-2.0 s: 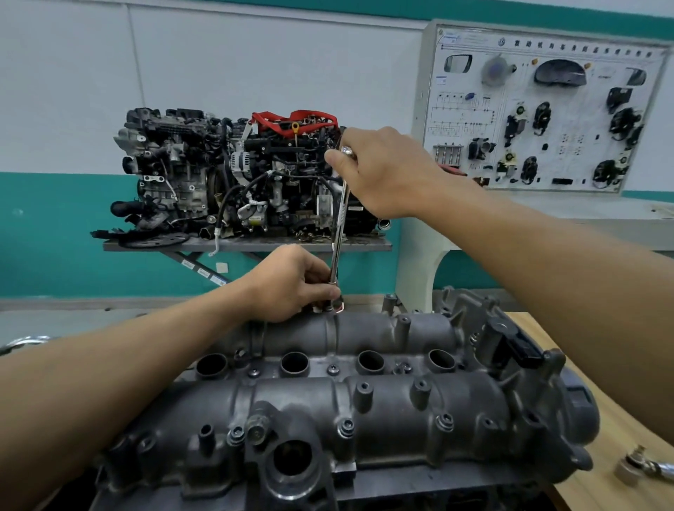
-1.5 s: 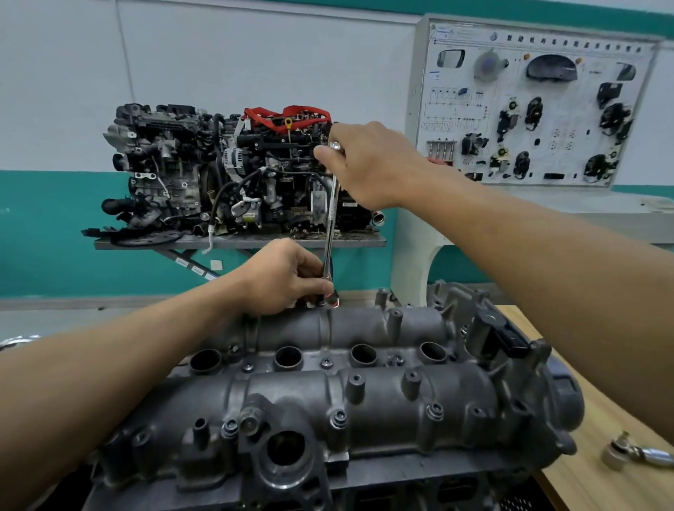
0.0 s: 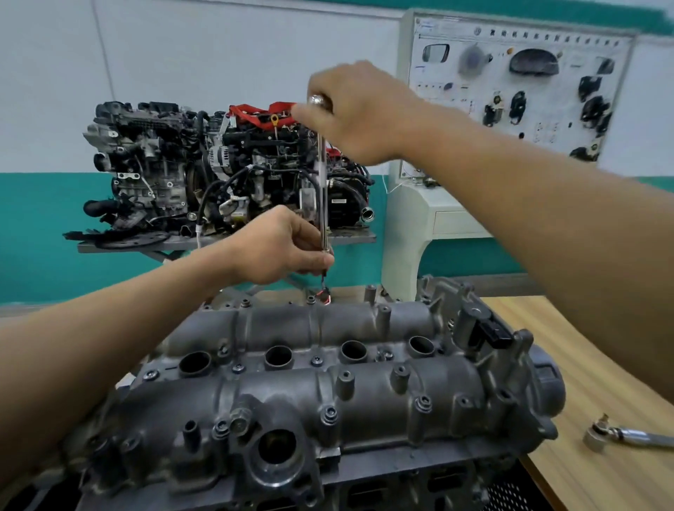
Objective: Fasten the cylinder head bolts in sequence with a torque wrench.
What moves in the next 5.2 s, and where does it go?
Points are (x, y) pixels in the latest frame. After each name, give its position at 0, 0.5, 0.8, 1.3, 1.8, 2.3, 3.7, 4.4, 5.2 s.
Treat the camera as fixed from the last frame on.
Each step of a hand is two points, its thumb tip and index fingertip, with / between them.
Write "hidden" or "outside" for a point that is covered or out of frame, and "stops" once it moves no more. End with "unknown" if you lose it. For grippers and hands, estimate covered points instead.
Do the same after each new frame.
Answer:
ratchet wrench with long extension and red grip: (321, 174) (383, 197) (385, 199) (381, 203) (382, 200) (389, 199) (382, 203) (212, 199) (34, 259)
left hand: (332, 261)/(326, 264) (385, 258)/(383, 257) (382, 259)/(380, 261) (382, 261)/(379, 263) (379, 264)/(379, 266) (381, 263)/(382, 270) (383, 271)/(364, 290) (189, 316)/(181, 320) (104, 399)/(92, 399)
right hand: (294, 103)/(322, 118) (365, 138)/(389, 151) (369, 144)/(402, 159) (363, 146)/(386, 164) (371, 150)/(407, 181) (396, 179)/(397, 165) (373, 171)/(388, 172) (219, 139)/(263, 167) outside/(18, 180)

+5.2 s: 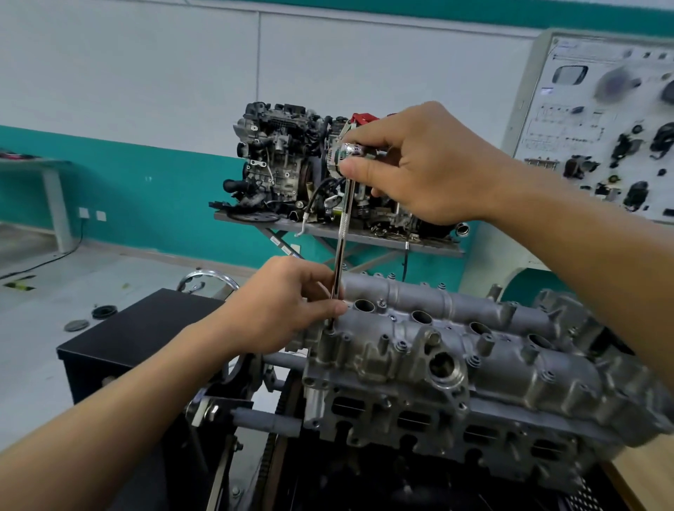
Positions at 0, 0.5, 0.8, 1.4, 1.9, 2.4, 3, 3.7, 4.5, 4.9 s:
ratchet wrench with long extension and red grip: (345, 214) (354, 214) (353, 226) (348, 221) (342, 202) (424, 231) (432, 234) (432, 240) (431, 236) (439, 198)
left hand: (348, 304)/(337, 303) (346, 306)/(346, 302) (345, 309)/(346, 310) (342, 308)/(344, 307) (335, 288)/(340, 289) (420, 323)/(422, 324) (418, 323)/(420, 327) (416, 331)/(428, 330) (416, 328)/(426, 327) (412, 286)/(420, 281)
right hand: (345, 162)/(351, 171) (358, 170)/(348, 147) (368, 157)/(397, 164) (348, 168)/(342, 141) (355, 150)/(348, 127) (426, 175)/(417, 157) (443, 194)/(424, 155) (430, 188)/(436, 163) (434, 192)/(427, 171) (449, 137)/(445, 116)

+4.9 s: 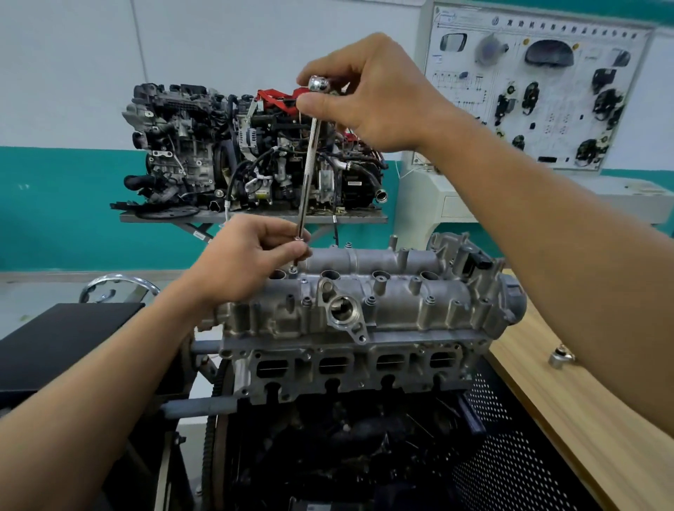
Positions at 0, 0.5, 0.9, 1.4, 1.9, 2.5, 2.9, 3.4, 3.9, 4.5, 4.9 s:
ratchet wrench with long extension and red grip: (310, 160) (384, 200) (388, 200) (371, 202) (393, 200) (407, 181) (456, 197) (457, 205) stops
left hand: (304, 245)/(312, 240) (383, 278)/(385, 281) (383, 279)/(386, 282) (380, 278)/(383, 282) (383, 280)/(391, 278) (393, 263)/(390, 267) (446, 279)/(440, 281) (446, 290)/(441, 287) (451, 283)/(446, 284) (448, 285)/(440, 284) (443, 283)/(444, 281)
right hand: (300, 101)/(299, 82) (371, 146)/(396, 153) (379, 155)/(388, 152) (362, 155)/(373, 159) (388, 154)/(379, 138) (410, 130)/(404, 125) (455, 149)/(459, 147) (462, 164)/(458, 167) (463, 154)/(456, 151) (478, 172)/(461, 151) (451, 164)/(483, 157)

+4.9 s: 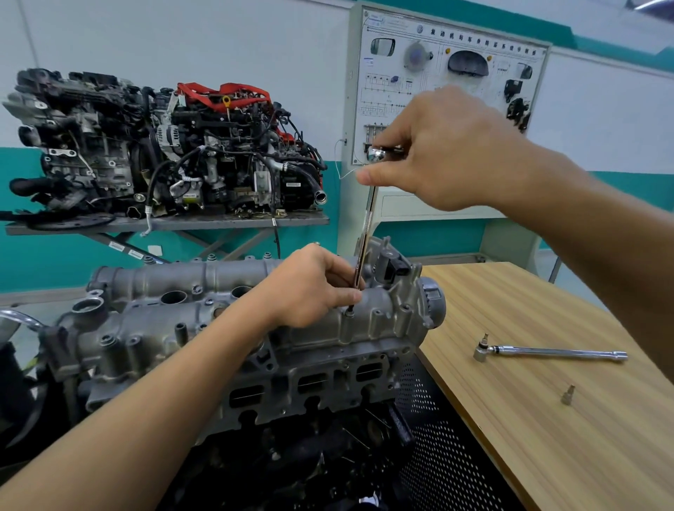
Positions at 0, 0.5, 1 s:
ratchet wrench with long extension and red grip: (369, 211) (366, 209) (482, 217)
left hand: (360, 295)/(362, 291) (359, 292)/(364, 287) (420, 294)/(432, 295)
right hand: (351, 168)/(388, 159) (355, 161)/(397, 177) (482, 175)/(512, 211)

